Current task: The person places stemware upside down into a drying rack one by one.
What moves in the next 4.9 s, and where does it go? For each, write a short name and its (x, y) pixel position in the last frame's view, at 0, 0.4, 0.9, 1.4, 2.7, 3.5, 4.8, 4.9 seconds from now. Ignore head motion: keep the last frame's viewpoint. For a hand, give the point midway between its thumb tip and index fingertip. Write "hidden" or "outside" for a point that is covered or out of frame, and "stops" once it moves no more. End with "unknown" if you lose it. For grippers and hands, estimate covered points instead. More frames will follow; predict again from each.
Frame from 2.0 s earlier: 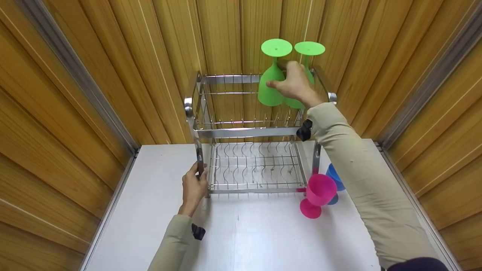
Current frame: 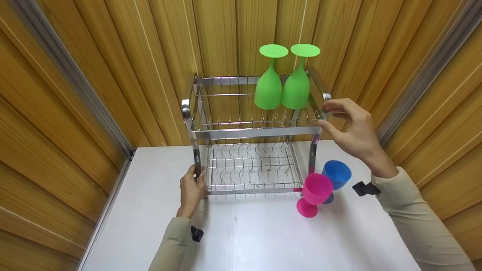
pink plastic goblet: (315, 195) (315, 195) (315, 195) (315, 195) (312, 193) (314, 193) (295, 192) (293, 192)

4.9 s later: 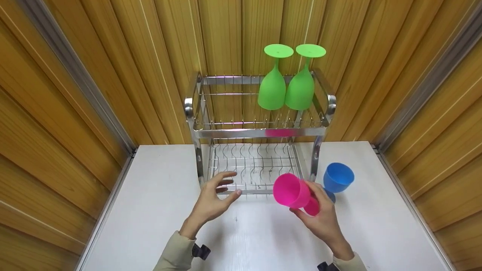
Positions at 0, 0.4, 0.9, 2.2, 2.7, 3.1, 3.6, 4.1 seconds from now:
pink plastic goblet: (295, 194) (292, 194) (290, 195) (283, 192) (279, 188) (282, 187) (289, 186) (291, 185)
left hand: (244, 185) (263, 188) (273, 192) (272, 192) (265, 189) (266, 188) (272, 189) (274, 188)
right hand: (300, 198) (293, 199) (290, 199) (288, 201) (291, 206) (294, 201) (301, 188) (300, 184)

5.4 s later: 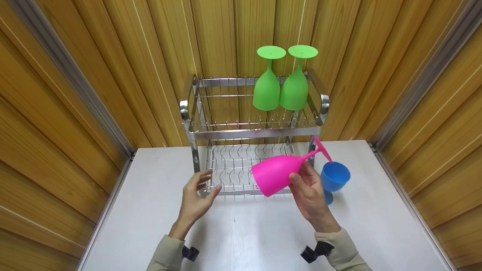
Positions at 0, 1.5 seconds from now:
pink plastic goblet: (285, 169) (255, 84)
left hand: (220, 181) (206, 177)
right hand: (295, 167) (259, 82)

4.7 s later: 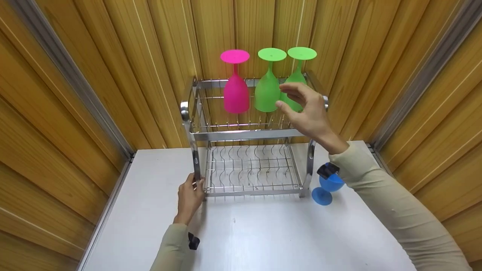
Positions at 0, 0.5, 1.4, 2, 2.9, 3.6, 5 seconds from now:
blue plastic goblet: (331, 182) (331, 182) (331, 182) (331, 181) (332, 181) (334, 182) (319, 185)
left hand: (206, 180) (206, 180) (206, 178) (206, 177) (206, 178) (206, 179) (218, 172)
right hand: (282, 98) (318, 127) (347, 162) (343, 177) (335, 186) (337, 186) (325, 191)

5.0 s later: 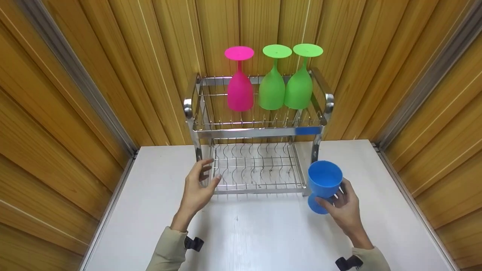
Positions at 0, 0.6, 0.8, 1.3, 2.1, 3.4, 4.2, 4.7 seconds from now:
blue plastic goblet: (324, 185) (311, 188) (304, 188) (291, 186) (282, 188) (280, 189) (267, 184) (268, 182)
left hand: (221, 170) (245, 174) (249, 177) (259, 182) (268, 186) (270, 189) (254, 187) (252, 185)
right hand: (329, 190) (317, 192) (311, 192) (297, 191) (284, 193) (282, 194) (288, 204) (287, 203)

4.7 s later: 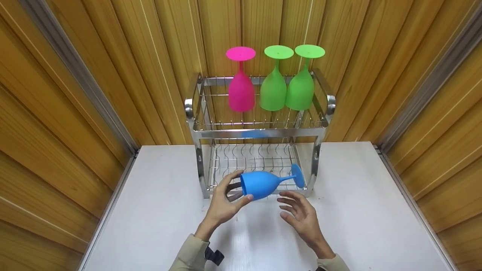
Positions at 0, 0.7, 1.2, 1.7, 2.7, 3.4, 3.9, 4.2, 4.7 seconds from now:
blue plastic goblet: (268, 183) (278, 187) (281, 188) (283, 186) (276, 172) (263, 118) (231, 88) (217, 81) (210, 80)
left hand: (252, 186) (260, 189) (264, 189) (261, 187) (208, 176) stops
right hand: (287, 204) (289, 190) (289, 187) (291, 185) (281, 171) (267, 115) (230, 86) (217, 77) (209, 76)

